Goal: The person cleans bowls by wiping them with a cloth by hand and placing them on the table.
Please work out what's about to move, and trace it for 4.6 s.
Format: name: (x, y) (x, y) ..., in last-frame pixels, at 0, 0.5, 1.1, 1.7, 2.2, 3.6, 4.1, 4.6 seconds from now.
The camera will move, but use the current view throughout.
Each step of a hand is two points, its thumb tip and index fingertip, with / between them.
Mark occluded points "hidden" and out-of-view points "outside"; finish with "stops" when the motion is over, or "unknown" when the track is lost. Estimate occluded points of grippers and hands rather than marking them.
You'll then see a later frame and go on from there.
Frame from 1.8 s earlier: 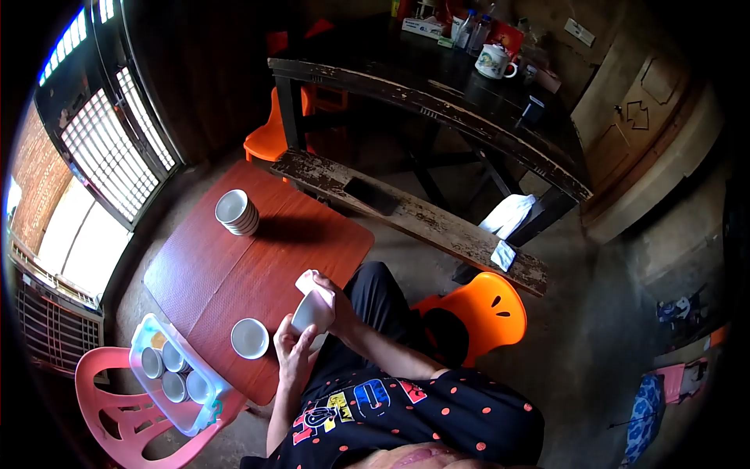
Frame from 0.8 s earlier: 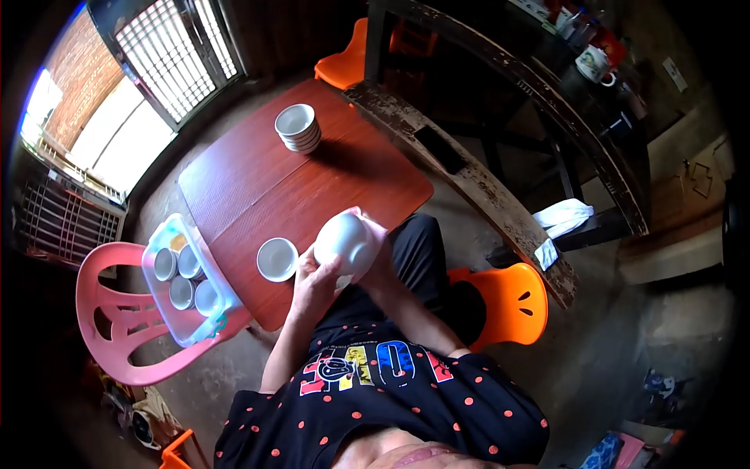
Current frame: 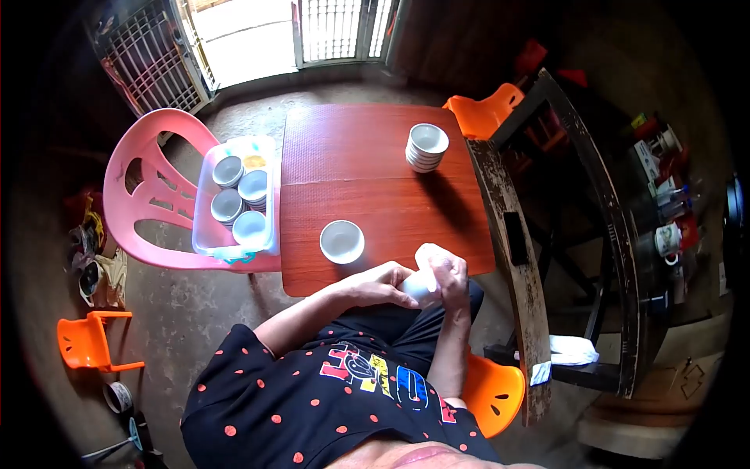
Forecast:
small white bowl: (418, 287) (418, 289) (422, 295) (415, 283) (415, 269) (418, 260) (417, 269) (413, 262)
pink cloth: (429, 267) (428, 263) (440, 269) (444, 272) (425, 270) (444, 265) (441, 274) (426, 256)
left hand: (418, 307)/(424, 298) (416, 309)/(418, 303) (410, 317)/(415, 309) (406, 288)/(422, 282) (401, 258)/(420, 252) (402, 250)/(416, 242) (399, 254)/(416, 250) (415, 273)/(423, 269)
right hand: (435, 259)/(428, 260) (428, 257)/(422, 260) (449, 263)/(433, 263) (448, 269)/(435, 261) (431, 287)/(441, 261) (443, 269)/(450, 241) (440, 278)/(435, 264) (431, 264)/(437, 244)

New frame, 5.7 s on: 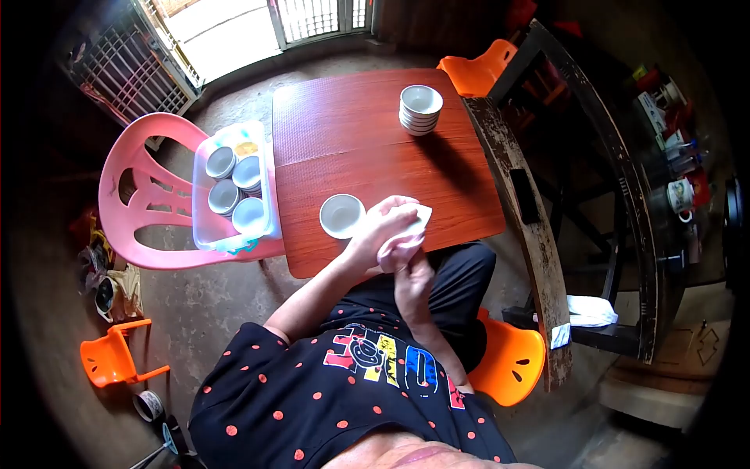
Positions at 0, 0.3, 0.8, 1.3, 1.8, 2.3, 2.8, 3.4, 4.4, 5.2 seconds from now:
small white bowl: (410, 223) (404, 230) (400, 229) (402, 224) (414, 224) (420, 214) (410, 218) (383, 228) (409, 221) (420, 223)
pink cloth: (400, 247) (381, 248) (385, 250) (389, 252) (402, 255) (422, 236) (412, 235) hidden (399, 250) (404, 244)
left hand: (410, 210)/(415, 206) (400, 200)/(415, 214) (396, 202)/(410, 212) (402, 200)/(413, 206) (414, 215)/(420, 203) (418, 209)/(429, 194) (406, 206)/(420, 199) (386, 192)/(402, 200) (411, 206)/(418, 198) (420, 223)/(427, 204)
right hand: (394, 252)/(397, 241) (373, 280)/(381, 247) (375, 266)/(386, 244) (382, 257)/(386, 243) (398, 254)/(401, 245) (402, 254)/(403, 244) (391, 256)/(395, 243) (374, 260)/(380, 231) (405, 252)/(404, 239) (397, 257)/(402, 241)

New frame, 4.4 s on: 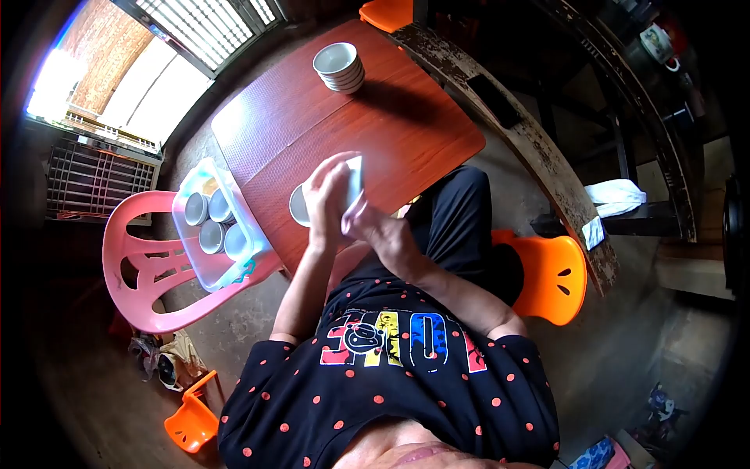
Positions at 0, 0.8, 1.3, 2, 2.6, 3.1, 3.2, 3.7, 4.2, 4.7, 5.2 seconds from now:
small white bowl: (350, 185) (357, 184) (346, 199) (353, 198) (348, 191) (347, 192) (349, 184) (352, 204) (344, 202) (353, 193) (364, 196)
pink cloth: (352, 218) (361, 208) (369, 206) (380, 202) (363, 214) (361, 203) (361, 201) (357, 219) (353, 237) (385, 197) (398, 172)
left hand: (344, 170)/(354, 157) (361, 182)/(365, 159) (334, 160)/(353, 163) (350, 173)/(362, 160) (352, 170)/(365, 164) (367, 195)/(357, 159) (365, 196)/(361, 161) (338, 166)/(360, 173) (343, 167)/(359, 173) (369, 186)/(360, 164) (381, 197)/(370, 162)
right hand: (358, 218)/(353, 205) (361, 223)/(357, 207) (359, 227)/(345, 198) (392, 187)/(371, 194) (358, 226)/(359, 213) (357, 222)/(355, 211) (361, 218)/(360, 207) (368, 220)/(355, 200) (349, 243)/(346, 212) (393, 176)/(373, 167) (402, 177)/(384, 167)

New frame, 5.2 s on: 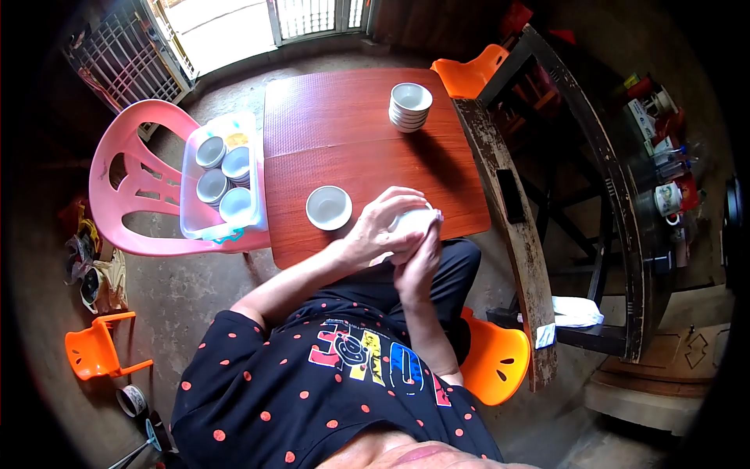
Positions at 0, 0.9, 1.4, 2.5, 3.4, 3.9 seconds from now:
small white bowl: (411, 225) (419, 235) (417, 245) (376, 218) (207, 185) (212, 183)
pink cloth: (432, 219) (445, 215) (419, 217) (392, 260) (471, 263) (472, 265)
left hand: (419, 233)/(420, 201) (398, 226)/(413, 221) (413, 262)/(422, 254) (373, 257)/(377, 246) (212, 197)/(217, 189) (274, 270)/(304, 244)
right hand: (435, 225)/(421, 210) (472, 217)/(448, 208) (416, 227)/(413, 215) (411, 243)/(394, 231) (490, 261)/(483, 242) (492, 264)/(483, 241)

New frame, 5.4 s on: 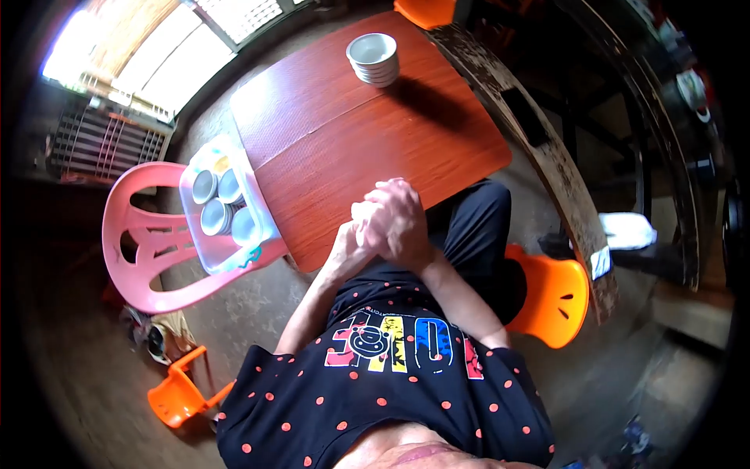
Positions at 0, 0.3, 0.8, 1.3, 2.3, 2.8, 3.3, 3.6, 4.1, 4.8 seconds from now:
small white bowl: hidden (389, 215) (399, 205) (391, 204) (391, 198) (396, 197) (396, 199) (394, 205) (370, 198) (385, 210)
pink cloth: (370, 215) (386, 186) (398, 180) (421, 182) (428, 182) (425, 173) (424, 172) (399, 169) (394, 186) (373, 207)
left hand: (380, 232)/(378, 223) (397, 243)/(401, 225) (404, 245)/(407, 231) (408, 242)/(410, 229) (408, 236)/(409, 223) (406, 239)/(409, 221) (414, 241)/(416, 225) (359, 199)/(390, 186) (363, 209)/(380, 184) (395, 241)/(400, 219)
right hand: (370, 221)/(370, 201) (397, 196)/(389, 182) (421, 169)/(396, 175) (418, 176)/(397, 178) (427, 182)/(413, 175) (432, 176)/(408, 170) (423, 174)/(397, 170) (415, 199)/(409, 169) (397, 211)/(393, 187) (363, 231)/(365, 209)

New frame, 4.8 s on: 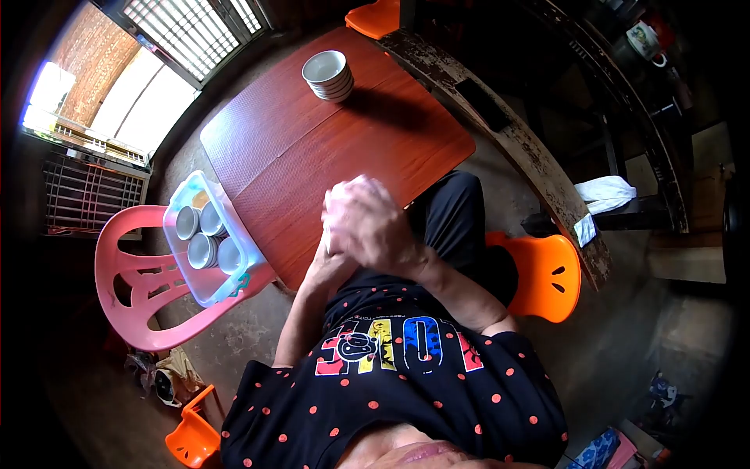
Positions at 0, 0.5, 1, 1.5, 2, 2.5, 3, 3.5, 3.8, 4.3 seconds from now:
small white bowl: (358, 218) (367, 224) (355, 223) (339, 222) (335, 223) (334, 220) (342, 210) (344, 212) (341, 201) (329, 210)
pink cloth: (341, 211) (376, 205) (375, 221) (323, 256) (338, 246) (343, 236) (352, 220) (352, 227) (353, 206) (339, 231)
left hand: (370, 242)/(371, 220) (372, 243)/(372, 229) (342, 208)/(336, 190) (320, 200)/(351, 204) (316, 198)/(339, 197) (323, 201)/(337, 192) (338, 201)/(347, 188) (346, 204)/(351, 191) (327, 200)/(338, 179) (322, 200)/(331, 184)
right hand: (335, 235)/(334, 215) (362, 191)/(365, 203) (378, 191)/(361, 205) (333, 284)/(328, 241) (337, 268)/(330, 248) (343, 259)/(332, 243) (338, 246)/(340, 240) (341, 248)/(343, 231) (349, 226)/(346, 226) (329, 251)/(330, 236)

